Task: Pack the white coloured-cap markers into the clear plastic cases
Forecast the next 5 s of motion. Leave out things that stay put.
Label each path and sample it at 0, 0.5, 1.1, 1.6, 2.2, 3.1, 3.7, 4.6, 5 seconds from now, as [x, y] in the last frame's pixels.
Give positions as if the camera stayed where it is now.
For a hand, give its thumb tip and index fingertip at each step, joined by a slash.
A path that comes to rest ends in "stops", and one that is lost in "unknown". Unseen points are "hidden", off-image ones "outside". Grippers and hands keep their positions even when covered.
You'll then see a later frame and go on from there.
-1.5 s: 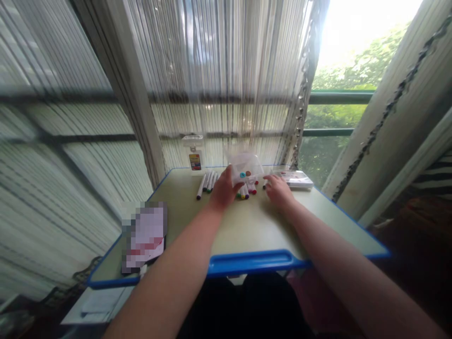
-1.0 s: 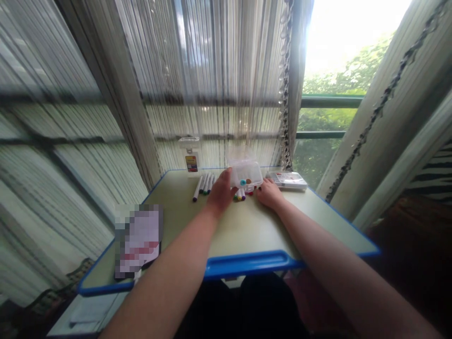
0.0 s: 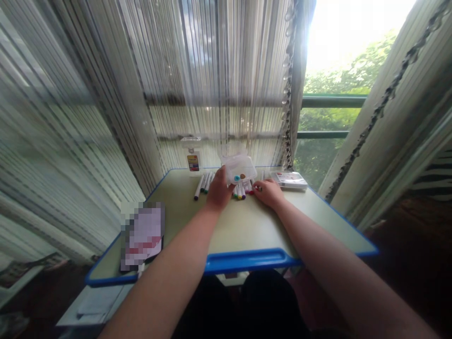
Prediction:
clear plastic marker case: [239, 169] [237, 168] [229, 165] [228, 165] [240, 171] [241, 169] [241, 173] [229, 165] [237, 171]
white marker with red cap: [254, 186] [264, 173] [277, 141] [263, 163] [247, 178] [247, 175] [247, 179] [237, 170] [244, 178]
white marker with black cap: [262, 182] [262, 182] [262, 182] [262, 182] [262, 182] [262, 182] [264, 185] [266, 169] [248, 174]
left hand: [237, 179]/[230, 167] [237, 179]/[230, 166] [230, 176]/[223, 165] [229, 178]/[222, 166] [237, 181]/[231, 169] [238, 181]/[231, 169] [238, 183]/[232, 171] [225, 176]/[219, 165] [225, 181]/[227, 169]
right hand: [254, 189]/[253, 187] [266, 174]/[264, 175] [290, 166]/[287, 156] [289, 172]/[282, 159] [248, 185]/[247, 179] [270, 179]/[264, 177] [263, 188]/[262, 185] [294, 165]/[289, 164] [262, 173]/[260, 175]

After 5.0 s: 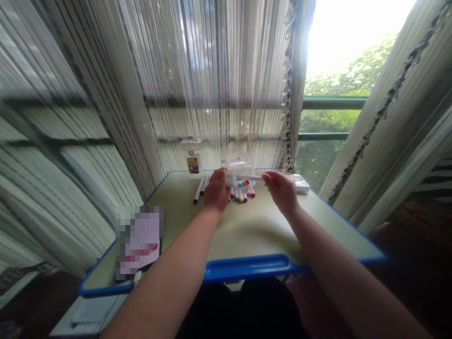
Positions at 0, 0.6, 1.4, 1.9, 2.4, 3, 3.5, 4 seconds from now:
white marker with light pink cap: [248, 191] [248, 191] [248, 191] [249, 194] [249, 196] [252, 189] [263, 178] [272, 176]
white marker with orange-red cap: [251, 190] [251, 190] [251, 190] [251, 190] [255, 198] [257, 192] [264, 189] [270, 186]
left hand: [226, 184]/[228, 172] [229, 187]/[230, 172] [233, 183]/[228, 170] [236, 182]/[229, 171] [236, 184]/[229, 171] [234, 180]/[226, 169] [235, 180]/[225, 170] [231, 182]/[225, 171]
right hand: [264, 176]/[262, 178] [256, 186]/[252, 177] [259, 182]/[257, 175] [251, 196]/[246, 194] [252, 205]/[245, 204] [252, 191]/[248, 188] [257, 180]/[263, 177] [273, 178]/[280, 177]

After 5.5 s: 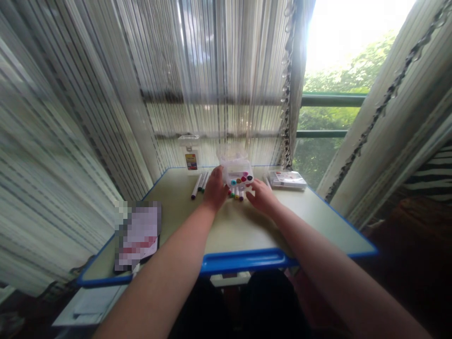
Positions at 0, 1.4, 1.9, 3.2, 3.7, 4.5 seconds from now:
white marker with purple cap: [242, 194] [245, 194] [255, 177] [244, 177] stops
right hand: [249, 193]/[244, 188] [250, 199]/[243, 198] [257, 176]/[253, 175] [245, 183]/[244, 181] [248, 182]/[245, 180] [248, 181]/[246, 179]

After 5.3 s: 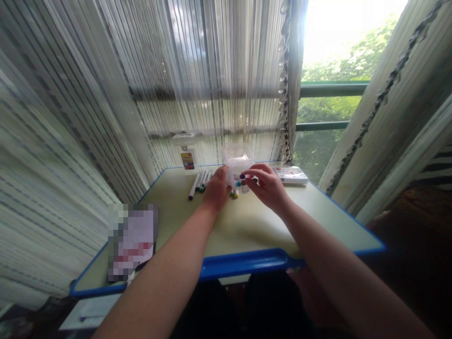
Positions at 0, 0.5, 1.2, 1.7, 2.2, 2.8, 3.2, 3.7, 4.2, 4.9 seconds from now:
clear plastic marker case: [239, 171] [240, 172] [229, 167] [235, 170] [232, 168] [227, 167] [235, 172] [240, 175] [239, 175] [233, 169]
white marker with purple cap: [241, 175] [243, 175] [232, 169] [238, 174] [236, 171] [233, 171] [241, 179] hidden hidden [236, 170]
white marker with yellow cap: [236, 193] [236, 193] [236, 193] [243, 191] [262, 172] [263, 161] [244, 175] [239, 178] [237, 177] [229, 172]
white marker with green cap: [232, 193] [232, 193] [232, 193] [232, 193] [232, 193] [232, 193] [232, 193] hidden hidden [242, 188]
left hand: [231, 183]/[231, 168] [231, 183]/[231, 169] [226, 175]/[221, 166] [229, 178]/[226, 168] [223, 179]/[222, 167] [222, 178]/[220, 167] [223, 182]/[226, 169] [226, 183]/[229, 169] [228, 183]/[229, 168] [228, 177]/[222, 165]
right hand: [246, 180]/[242, 175] [247, 178]/[244, 176] [241, 198]/[235, 195] [244, 196]/[243, 190] [278, 165]/[272, 168] [294, 160]/[287, 164] [248, 179]/[247, 177] [240, 185]/[236, 179] [241, 184]/[235, 176] [243, 191]/[242, 187]

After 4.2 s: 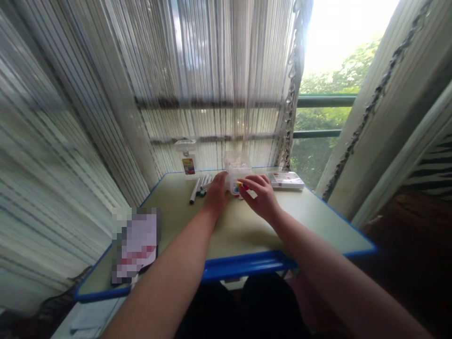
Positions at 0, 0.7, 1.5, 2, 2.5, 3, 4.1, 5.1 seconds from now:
white marker with yellow cap: [239, 183] [230, 178] [235, 180] [233, 180] [233, 180] [236, 182] [239, 185] [239, 184]
white marker with green cap: hidden [242, 193] [255, 187] [268, 173] [262, 169] [250, 175] [244, 179] [248, 183]
right hand: [242, 189]/[236, 181] [242, 196]/[241, 192] [255, 189]/[252, 185] [275, 172]/[275, 162] [285, 179]/[287, 168] [264, 181]/[265, 172] [252, 184]/[247, 180] [250, 187]/[245, 183]

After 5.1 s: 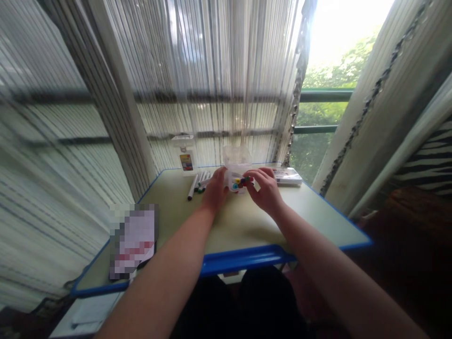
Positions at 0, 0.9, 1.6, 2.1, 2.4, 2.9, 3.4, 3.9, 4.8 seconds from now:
clear plastic marker case: [238, 177] [239, 176] [240, 175] [228, 168] [229, 176] [230, 179] [231, 180] [228, 177] [232, 177]
white marker with red cap: hidden hidden [246, 180] [235, 172] [234, 182] [235, 185] [236, 186] [234, 182] [237, 185]
white marker with black cap: hidden hidden [252, 179] [240, 170] [239, 181] [240, 184] [241, 185] [239, 180] [242, 183]
white marker with light pink cap: hidden hidden [251, 174] [238, 165] [238, 175] [240, 178] [241, 179] [237, 175] hidden
white marker with purple cap: hidden hidden [241, 175] [228, 168] [227, 177] [228, 180] [230, 182] [227, 178] [232, 182]
white marker with yellow cap: [237, 180] [236, 178] [236, 176] [223, 170] [222, 179] [224, 182] [225, 183] [222, 181] [228, 182]
white marker with green cap: [246, 179] [244, 178] [246, 175] [233, 167] [232, 177] [234, 180] [236, 181] [232, 177] [237, 181]
white marker with deep pink cap: [235, 190] [235, 190] [235, 190] [236, 188] [238, 190] [248, 180] [263, 176] [272, 167] [237, 176]
left hand: [228, 185]/[228, 170] [229, 185]/[229, 170] [229, 184]/[228, 169] [221, 179]/[216, 167] [224, 182]/[220, 172] [227, 184]/[223, 175] [227, 183]/[223, 175] [225, 181]/[219, 174] [222, 179]/[221, 172]
right hand: [248, 183]/[243, 179] [247, 185]/[242, 176] [257, 177]/[255, 170] [241, 194]/[237, 191] [241, 196]/[237, 194] [246, 182]/[244, 182] [272, 173]/[273, 171] [297, 165]/[291, 165] [247, 184]/[248, 179]

